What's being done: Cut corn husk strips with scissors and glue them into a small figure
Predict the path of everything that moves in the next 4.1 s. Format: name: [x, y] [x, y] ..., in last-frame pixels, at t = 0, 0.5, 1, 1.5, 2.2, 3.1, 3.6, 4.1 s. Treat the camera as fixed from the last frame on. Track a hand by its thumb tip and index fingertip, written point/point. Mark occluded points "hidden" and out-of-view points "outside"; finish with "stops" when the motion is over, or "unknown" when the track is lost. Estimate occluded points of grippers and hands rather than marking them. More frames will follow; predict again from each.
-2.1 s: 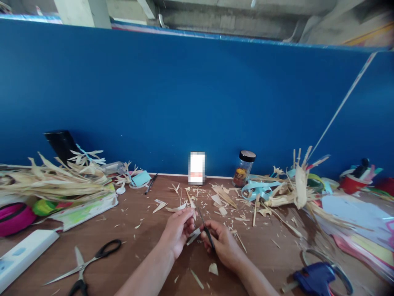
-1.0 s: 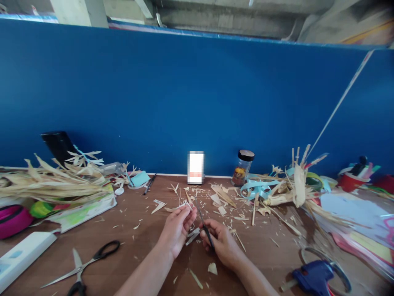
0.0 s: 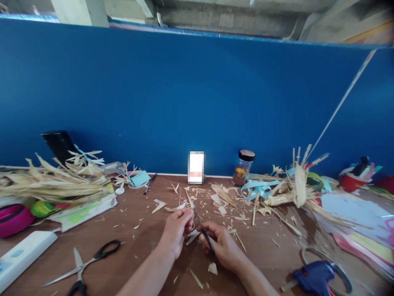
small black-handled scissors: [204, 233] [204, 234] [204, 233] [204, 232] [206, 229] [207, 227] [210, 224] [215, 217]
small pale corn husk piece: [189, 208] [189, 209] [189, 209] [189, 209] [188, 208] [159, 197] [159, 201] hidden
left hand: [196, 209]/[193, 214] [196, 210]/[194, 213] [196, 210]/[193, 215] [195, 210]/[194, 214] [194, 209]/[193, 210] [158, 198]/[160, 196] [159, 200]/[162, 195] unknown
right hand: [200, 235]/[197, 233] [200, 236]/[197, 234] [200, 235]/[197, 234] [200, 235]/[198, 236] [201, 231]/[200, 230] [201, 229]/[201, 228] [206, 224]/[204, 224] [212, 218]/[209, 216]

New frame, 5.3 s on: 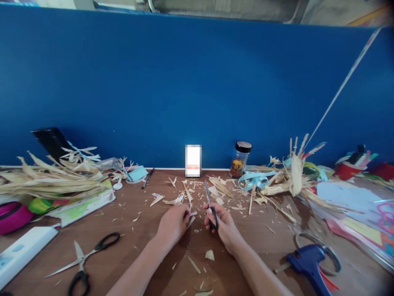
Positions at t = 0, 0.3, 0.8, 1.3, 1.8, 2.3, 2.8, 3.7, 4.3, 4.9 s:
small black-handled scissors: [211, 209] [210, 209] [209, 210] [208, 213] [207, 213] [209, 210] [207, 211] [202, 223] stops
short pale corn husk strip: [193, 214] [195, 203] [196, 208] [197, 212] [198, 213] [200, 210] [202, 210] [189, 206] stops
left hand: [189, 214]/[190, 217] [196, 207]/[195, 204] [200, 210]/[196, 214] [200, 210]/[195, 213] [196, 202]/[197, 210] [201, 210]/[200, 212] [203, 212]/[203, 213] [192, 201]/[190, 204] [188, 200]/[187, 200] [189, 199]/[188, 201]
right hand: [207, 209]/[205, 209] [205, 212]/[205, 207] [201, 221]/[204, 207] [199, 223]/[202, 210] [199, 223]/[203, 211] [200, 220]/[203, 209] [199, 221]/[202, 209] [196, 227]/[195, 219] [196, 230]/[192, 223] [196, 229]/[192, 223]

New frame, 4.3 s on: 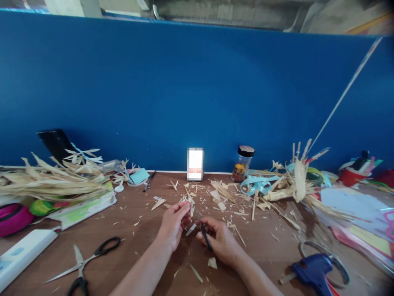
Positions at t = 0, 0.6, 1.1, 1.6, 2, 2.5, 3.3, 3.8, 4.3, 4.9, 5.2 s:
small black-handled scissors: [204, 231] [203, 230] [203, 231] [203, 230] [204, 230] [203, 230] [206, 226] [206, 223] [204, 226] stops
right hand: [198, 236]/[195, 228] [198, 235]/[195, 229] [198, 236]/[194, 229] [198, 235]/[195, 229] [198, 234]/[195, 229] [198, 235]/[195, 230] [200, 228]/[199, 225] [200, 227]/[200, 223] [199, 230]/[198, 226] [198, 234]/[196, 230] [198, 234]/[196, 230]

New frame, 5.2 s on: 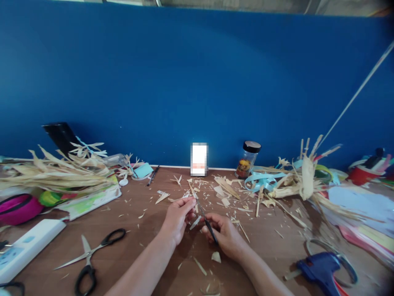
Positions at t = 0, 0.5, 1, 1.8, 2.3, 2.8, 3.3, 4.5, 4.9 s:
right hand: [202, 228]/[200, 224] [202, 228]/[200, 225] [202, 228]/[200, 226] [202, 226]/[201, 227] [202, 226]/[200, 224] [202, 226]/[201, 225] [202, 226]/[201, 225] [205, 221]/[204, 218] [204, 221]/[203, 218]

